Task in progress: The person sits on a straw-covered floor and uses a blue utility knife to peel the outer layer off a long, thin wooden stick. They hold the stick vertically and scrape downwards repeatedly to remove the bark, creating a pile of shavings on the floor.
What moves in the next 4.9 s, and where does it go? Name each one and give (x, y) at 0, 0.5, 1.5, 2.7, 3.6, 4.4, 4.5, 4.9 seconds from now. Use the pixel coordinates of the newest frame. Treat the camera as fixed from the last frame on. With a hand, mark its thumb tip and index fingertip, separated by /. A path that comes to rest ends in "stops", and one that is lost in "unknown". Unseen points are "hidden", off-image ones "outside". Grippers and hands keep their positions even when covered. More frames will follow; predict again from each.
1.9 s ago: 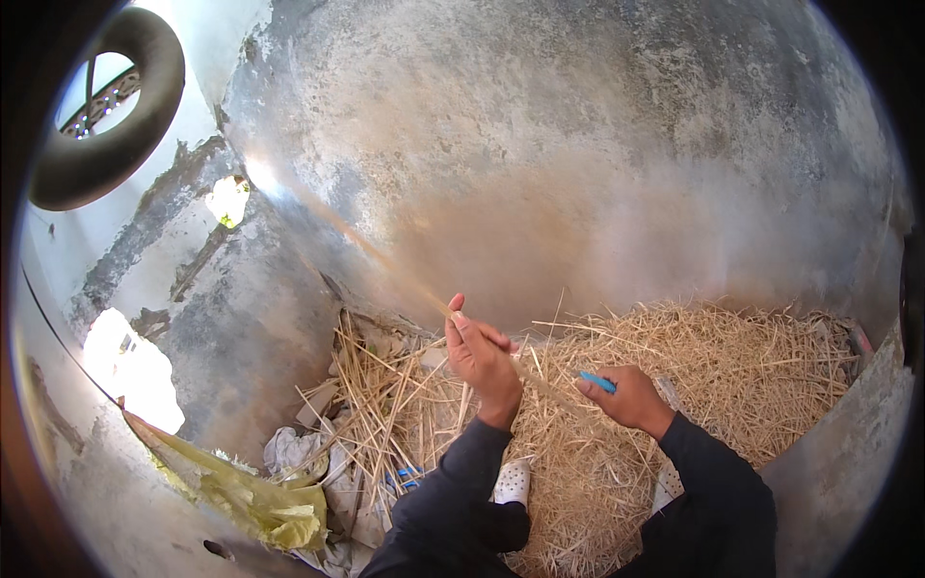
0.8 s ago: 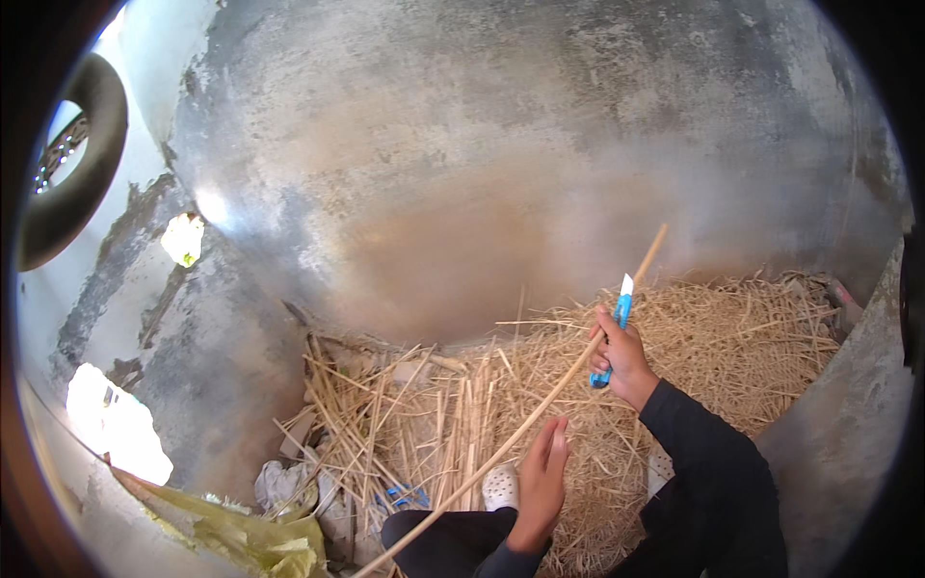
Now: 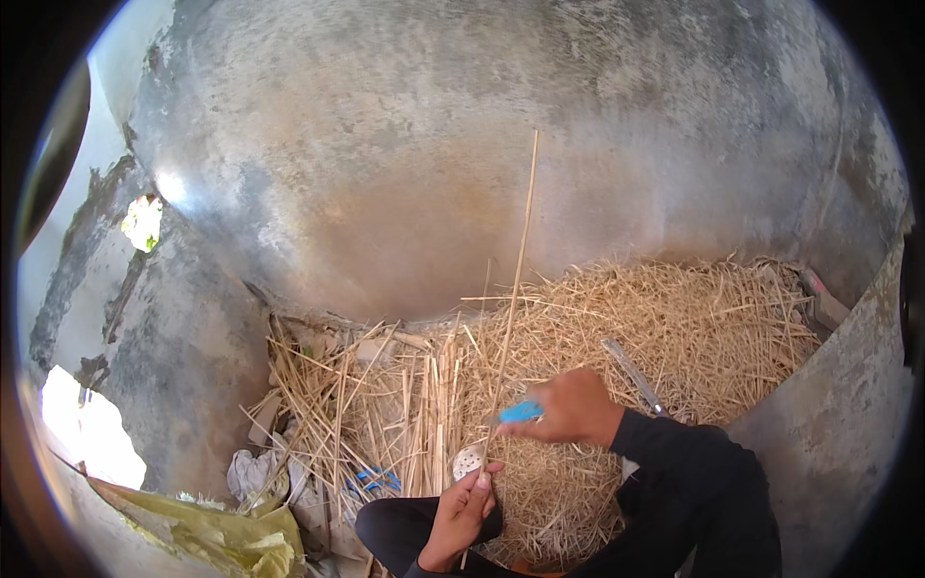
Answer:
long thin wooden stick: (504, 354) (514, 355) (554, 422) (533, 391) (522, 393) (506, 407) (501, 392) (497, 382)
blue utility knife: (525, 412) (537, 366) (627, 270) (553, 388) (553, 364) (601, 311) (605, 305) (524, 413)
left hand: (487, 480)/(501, 469) (493, 509)/(496, 498) (496, 573)/(505, 569) (517, 484)/(517, 456) (508, 511)/(508, 489) (489, 524)/(498, 503) (482, 504)/(498, 484) (491, 491)/(501, 469)
right hand: (507, 429)/(546, 406) (518, 388)/(565, 372) (612, 272)/(641, 288) (531, 415)/(582, 399) (522, 393)/(570, 382) (635, 263)/(660, 292) (584, 309)/(619, 330) (507, 445)/(554, 415)

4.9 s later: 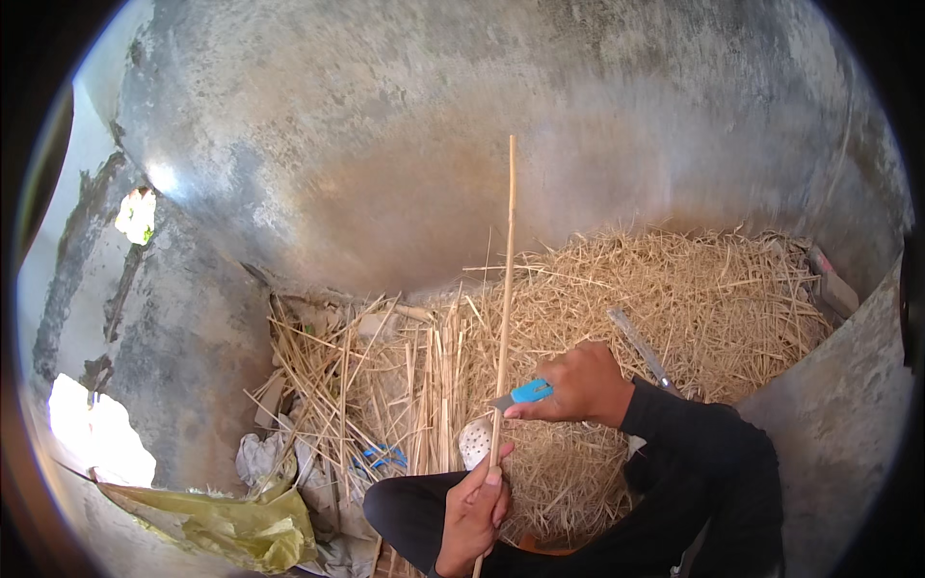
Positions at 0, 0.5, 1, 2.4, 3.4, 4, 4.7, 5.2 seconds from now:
long thin wooden stick: (504, 357) (508, 361) (515, 365) (509, 354) (497, 372) (494, 354) (536, 375) (527, 380)
blue utility knife: (533, 390) (538, 388) (548, 324) (572, 339) (531, 375) (526, 346) (582, 252) (580, 296)
left hand: (499, 473)/(510, 449) (505, 484)/(504, 456) (517, 503)/(517, 473) (490, 472)/(515, 460) (496, 469)/(511, 454) (495, 467)/(508, 453) (520, 482)/(532, 468) (509, 480)/(525, 467)
right hand: (516, 424)/(565, 392) (513, 432)/(563, 396) (527, 348)/(575, 332) (558, 348)/(582, 345) (511, 407)/(561, 366) (509, 375)/(560, 338) (557, 267)/(600, 270) (565, 267)/(596, 307)

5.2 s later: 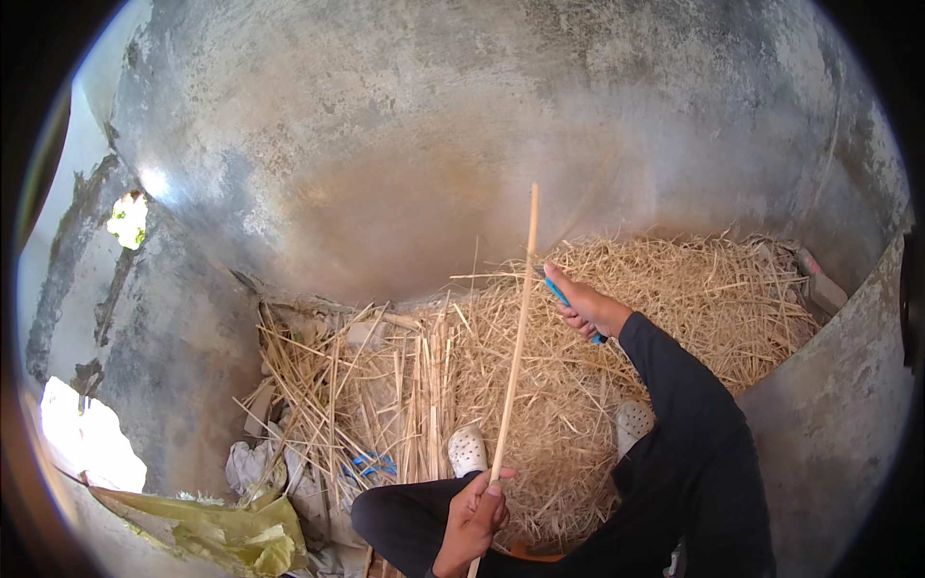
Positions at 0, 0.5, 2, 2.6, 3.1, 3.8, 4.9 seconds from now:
long thin wooden stick: (513, 383) (523, 369) (497, 352) (521, 365) (563, 368) (512, 386) (505, 373)
blue utility knife: (565, 301) (566, 277) (521, 406) (560, 316) (601, 246) (643, 265) (543, 318)
left hand: (497, 483)/(513, 470) (496, 495)/(512, 485) (477, 473)/(496, 474) (499, 502)/(515, 504) (529, 514)/(537, 518) (494, 519)/(503, 519) (493, 503)/(505, 504)
right hand: (550, 272)/(581, 312) (547, 286)/(585, 289) (504, 428)/(547, 391) (536, 339)/(583, 319) (588, 247)/(624, 258) (631, 254)/(657, 282) (519, 350)/(570, 330)

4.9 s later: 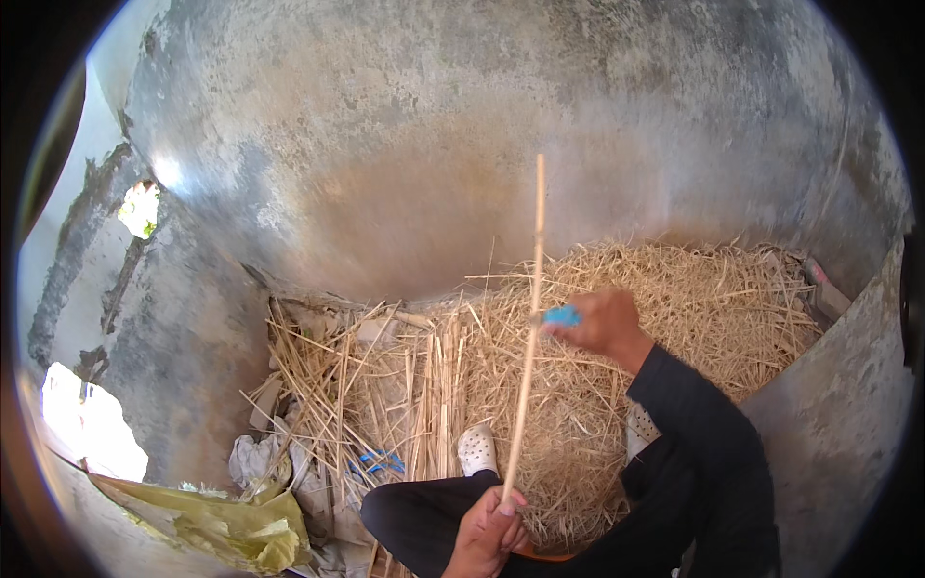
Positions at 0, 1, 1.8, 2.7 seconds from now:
long thin wooden stick: (528, 368) (498, 383) (563, 380) (558, 375)
blue utility knife: (564, 316) (633, 291) (600, 280) (591, 297)
left hand: (513, 497)/(524, 499) (491, 489)/(505, 486) (532, 496)/(543, 494) (528, 503)/(538, 508)
right hand: (541, 347)/(589, 329) (609, 295)/(646, 314) (569, 304)/(604, 313) (568, 318)/(606, 319)

